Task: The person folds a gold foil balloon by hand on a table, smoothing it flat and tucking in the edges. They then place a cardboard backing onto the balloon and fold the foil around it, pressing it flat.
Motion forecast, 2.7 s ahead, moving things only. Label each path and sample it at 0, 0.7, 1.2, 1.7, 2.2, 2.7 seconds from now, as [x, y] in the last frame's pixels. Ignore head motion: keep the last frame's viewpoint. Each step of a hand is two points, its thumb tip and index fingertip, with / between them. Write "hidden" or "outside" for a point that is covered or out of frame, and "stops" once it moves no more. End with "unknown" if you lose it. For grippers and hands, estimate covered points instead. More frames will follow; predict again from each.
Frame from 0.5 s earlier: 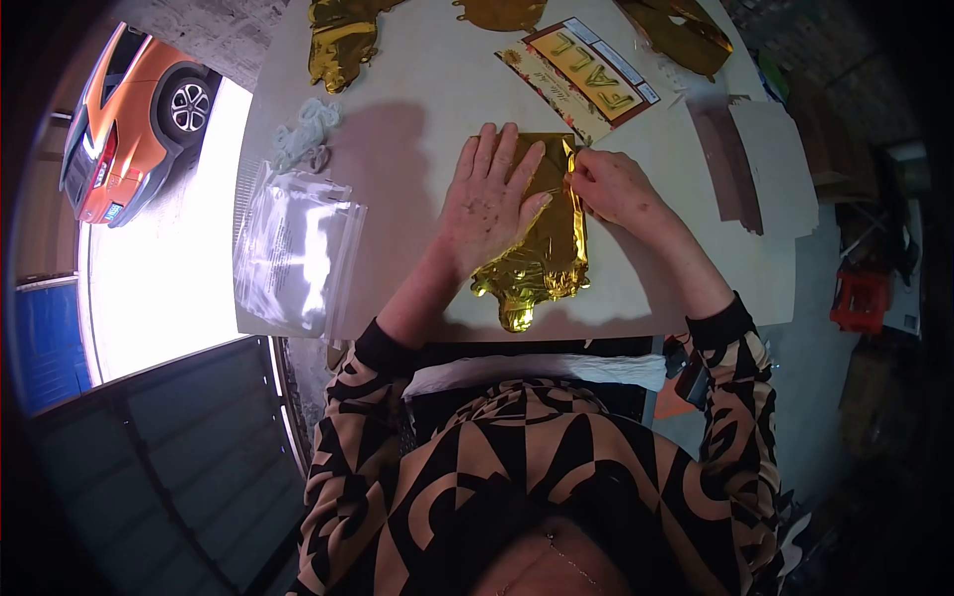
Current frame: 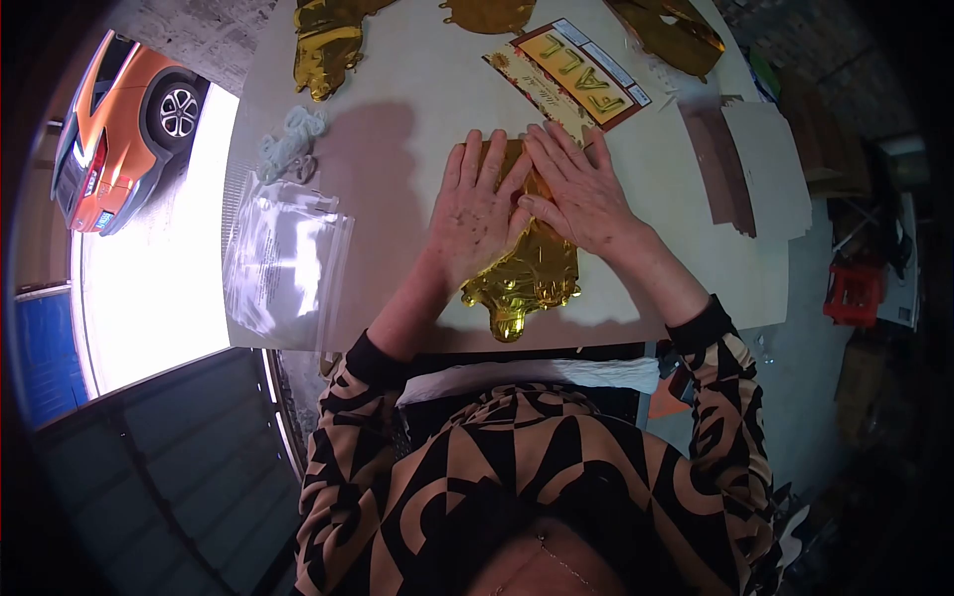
cardboard backing card printed with FALL: [568, 79] [561, 79] [564, 83] [553, 90] [536, 91] [532, 88]
right hand: [523, 200]/[533, 136] [569, 92]/[611, 61] [565, 87]/[607, 55] [559, 82]/[598, 64] [547, 76]/[572, 62] [544, 66]/[563, 57]

